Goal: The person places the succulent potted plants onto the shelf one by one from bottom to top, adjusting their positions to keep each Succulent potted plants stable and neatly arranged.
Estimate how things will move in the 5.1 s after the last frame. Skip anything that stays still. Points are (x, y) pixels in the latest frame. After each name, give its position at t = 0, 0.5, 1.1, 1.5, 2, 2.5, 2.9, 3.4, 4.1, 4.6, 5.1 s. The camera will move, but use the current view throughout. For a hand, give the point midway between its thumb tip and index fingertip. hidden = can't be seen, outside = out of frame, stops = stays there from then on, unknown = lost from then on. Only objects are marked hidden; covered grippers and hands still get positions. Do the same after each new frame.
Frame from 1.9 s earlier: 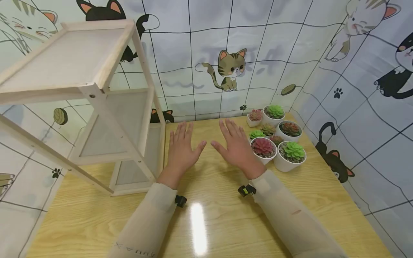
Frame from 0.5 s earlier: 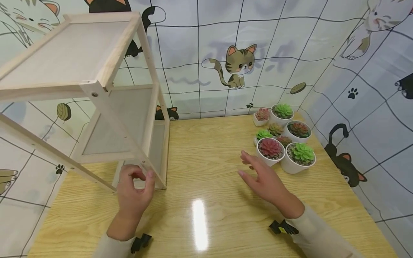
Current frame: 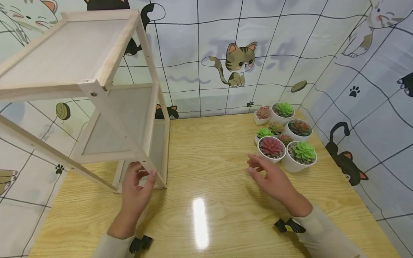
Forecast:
red succulent in white pot: (271, 150) (271, 150) (271, 150) (269, 149) (265, 146) (265, 145) (264, 145) (251, 146) (217, 146) (198, 149) (182, 156)
right hand: (251, 162) (271, 160) (276, 165) (273, 155) (268, 150) (268, 146) (267, 147) (254, 148) (220, 148) (201, 152) (185, 158)

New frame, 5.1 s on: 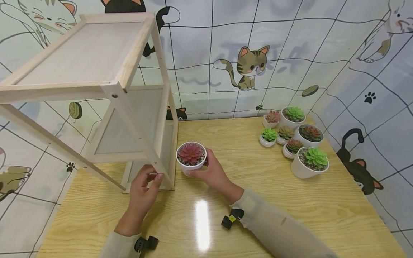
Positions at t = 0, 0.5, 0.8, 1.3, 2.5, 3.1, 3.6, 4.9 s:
red succulent in white pot: (191, 158) (181, 161) (177, 163) (175, 164) (171, 162) (168, 161) (167, 161) (163, 160)
right hand: (195, 160) (184, 164) (181, 165) (177, 167) (176, 165) (174, 165) (173, 165) (171, 170)

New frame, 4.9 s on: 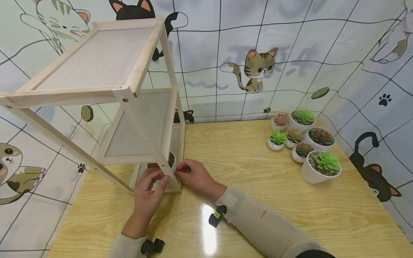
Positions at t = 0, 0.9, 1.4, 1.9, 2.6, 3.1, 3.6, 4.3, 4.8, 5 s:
right hand: (178, 172) (180, 172) (178, 173) (177, 175) (189, 170) (227, 155) (269, 146) (324, 146) (335, 152) (331, 156)

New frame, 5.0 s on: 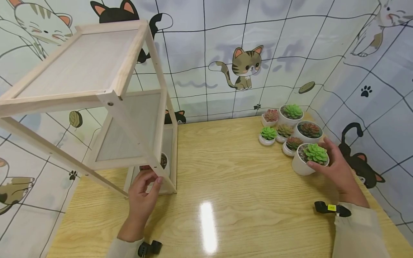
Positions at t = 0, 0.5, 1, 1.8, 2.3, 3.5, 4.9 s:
green succulent in white pot: (311, 158) (311, 158) (311, 159) (310, 158) (306, 156) (284, 147) (244, 143)
right hand: (319, 149) (315, 156) (312, 158) (311, 158) (309, 156) (287, 147) (248, 143)

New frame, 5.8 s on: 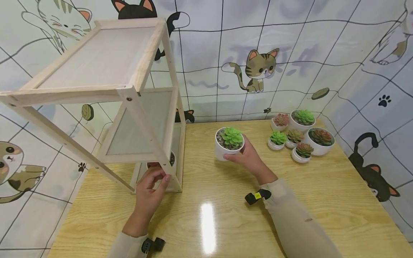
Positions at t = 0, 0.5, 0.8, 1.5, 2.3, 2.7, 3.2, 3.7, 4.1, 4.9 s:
green succulent in white pot: (229, 143) (214, 142) (205, 142) (193, 145) (186, 147) (185, 145) (182, 143) (181, 141) (180, 141) (177, 140)
right hand: (231, 144) (215, 143) (207, 143) (195, 147) (189, 148) (188, 147) (186, 145) (185, 144) (183, 144) (181, 144)

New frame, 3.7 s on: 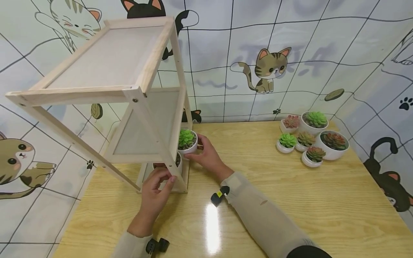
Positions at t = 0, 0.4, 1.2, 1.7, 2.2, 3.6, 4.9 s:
right hand: (191, 145) (190, 144) (187, 145) (188, 146) (186, 149) (205, 142) (298, 134)

